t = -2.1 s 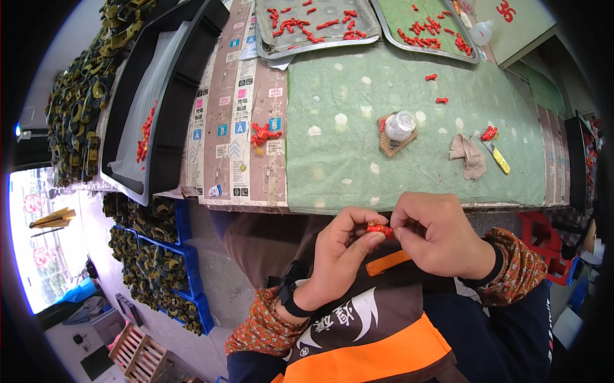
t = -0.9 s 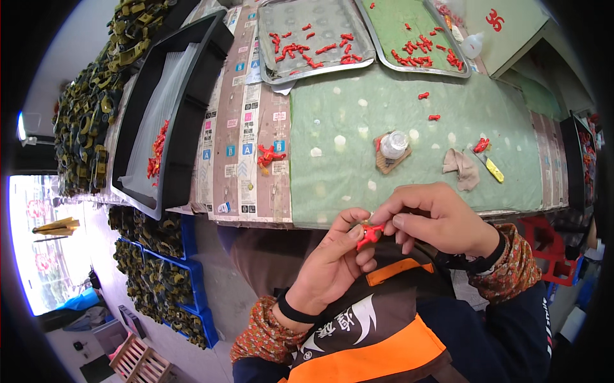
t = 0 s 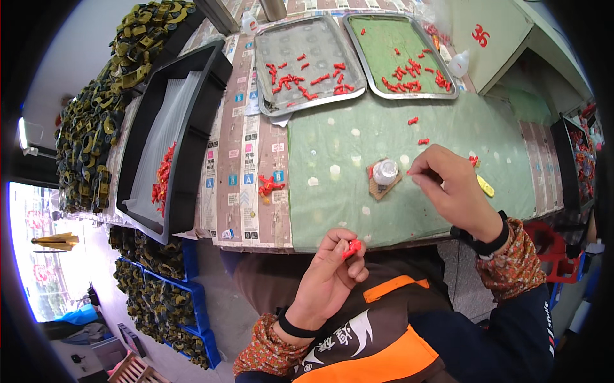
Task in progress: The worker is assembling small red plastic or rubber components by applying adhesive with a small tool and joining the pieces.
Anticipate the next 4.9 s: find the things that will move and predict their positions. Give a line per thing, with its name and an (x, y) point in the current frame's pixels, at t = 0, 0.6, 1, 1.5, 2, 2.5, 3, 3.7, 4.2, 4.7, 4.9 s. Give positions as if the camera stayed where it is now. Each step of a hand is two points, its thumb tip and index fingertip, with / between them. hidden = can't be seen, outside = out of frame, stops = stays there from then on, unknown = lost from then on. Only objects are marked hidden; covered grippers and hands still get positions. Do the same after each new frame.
red toy animal figure: (352, 249) (342, 242) (338, 240) (337, 239) (339, 240) (355, 249) (361, 255) (362, 249) stops
small red toy limb piece: (316, 81) (316, 81) (318, 83) (333, 98) (360, 127) (436, 145) (442, 171) (398, 171) (392, 172) (397, 173) (398, 188)
left hand: (342, 245)/(349, 236) (327, 239)/(337, 230) (329, 244)/(335, 229) (327, 242)/(336, 228) (329, 243)/(338, 228) (346, 252)/(353, 236) (352, 257)/(361, 239) (353, 252)/(360, 237) (352, 249)/(360, 233) stops
right hand: (419, 183)/(420, 176) (385, 97)/(385, 93) (329, 77)/(330, 74) (324, 81)/(323, 74) (370, 129)/(369, 126) (447, 143)/(441, 149) (450, 169)/(445, 172) (412, 173)/(411, 166) (407, 176)/(404, 170) (412, 177)/(409, 171) (412, 193)/(411, 187)

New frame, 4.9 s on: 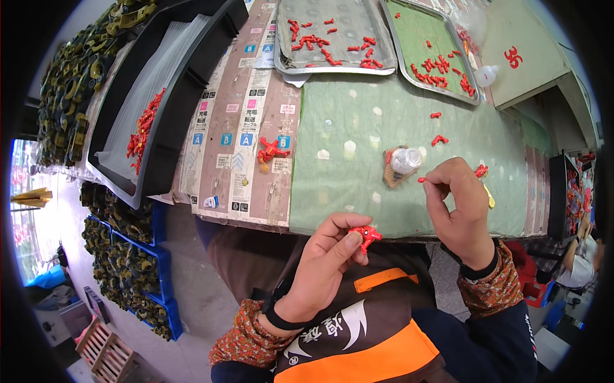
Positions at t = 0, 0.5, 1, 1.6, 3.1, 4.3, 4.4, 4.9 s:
red toy animal figure: (366, 236) (372, 251) (372, 259) (378, 262) (381, 264) (373, 244) stops
small red toy limb piece: (422, 180) (389, 244) (391, 253) (391, 257) (390, 262) (390, 239) stops
left hand: (355, 234)/(363, 219) (365, 253)/(367, 222) (365, 263)/(372, 248) (367, 262)/(376, 247) (375, 261)/(382, 253) (372, 253)/(371, 237) (371, 249)/(371, 236) (366, 247)/(368, 245)
right hand: (430, 188)/(433, 181) (401, 245)/(404, 237) (399, 256)/(405, 249) (398, 258)/(404, 252) (397, 261)/(403, 258) (395, 245)/(392, 235) stops

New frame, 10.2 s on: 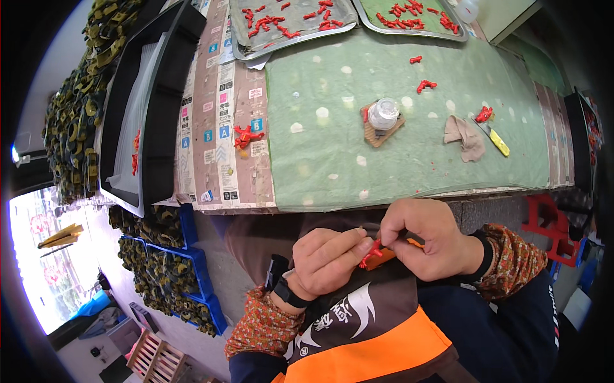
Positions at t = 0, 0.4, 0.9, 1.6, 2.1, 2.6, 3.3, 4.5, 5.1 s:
red toy animal figure: (371, 252) (371, 252) (371, 252) (370, 249) (360, 217) (363, 217) (365, 225) (364, 232) (367, 231)
small red toy limb piece: (378, 242) hidden hidden hidden (378, 213) (376, 214) (377, 223) (370, 228) (372, 227)
left hand: (362, 248)/(368, 242) (360, 246)/(366, 242) (363, 247)/(367, 242) (364, 243)/(365, 237) (360, 228)/(357, 219) (358, 222)/(365, 220) (362, 228)/(363, 232) (355, 236)/(357, 239) (354, 237)/(359, 237)

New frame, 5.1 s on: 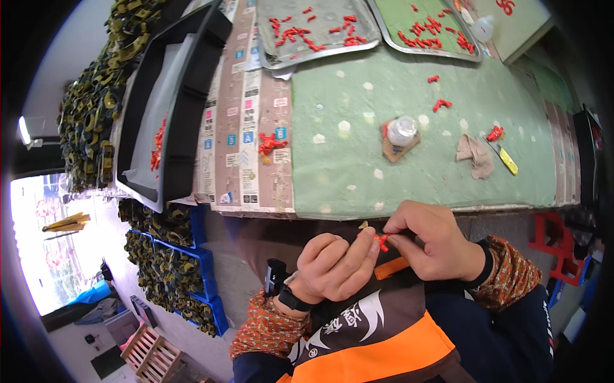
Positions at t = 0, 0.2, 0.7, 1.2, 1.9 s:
red toy animal figure: (380, 240) (360, 218) (279, 165) (270, 165) (276, 160)
small red toy limb piece: (385, 237) (370, 207) (294, 157) (284, 155) (284, 148)
left hand: (367, 245)/(372, 246) (348, 222)/(349, 215) (286, 172)/(264, 155) (280, 171)/(246, 149) (282, 166)/(259, 138)
right hand: (395, 238)/(396, 232) (400, 227)/(393, 209) (436, 203)/(434, 194) (436, 202)/(434, 194) (442, 202)/(441, 195)

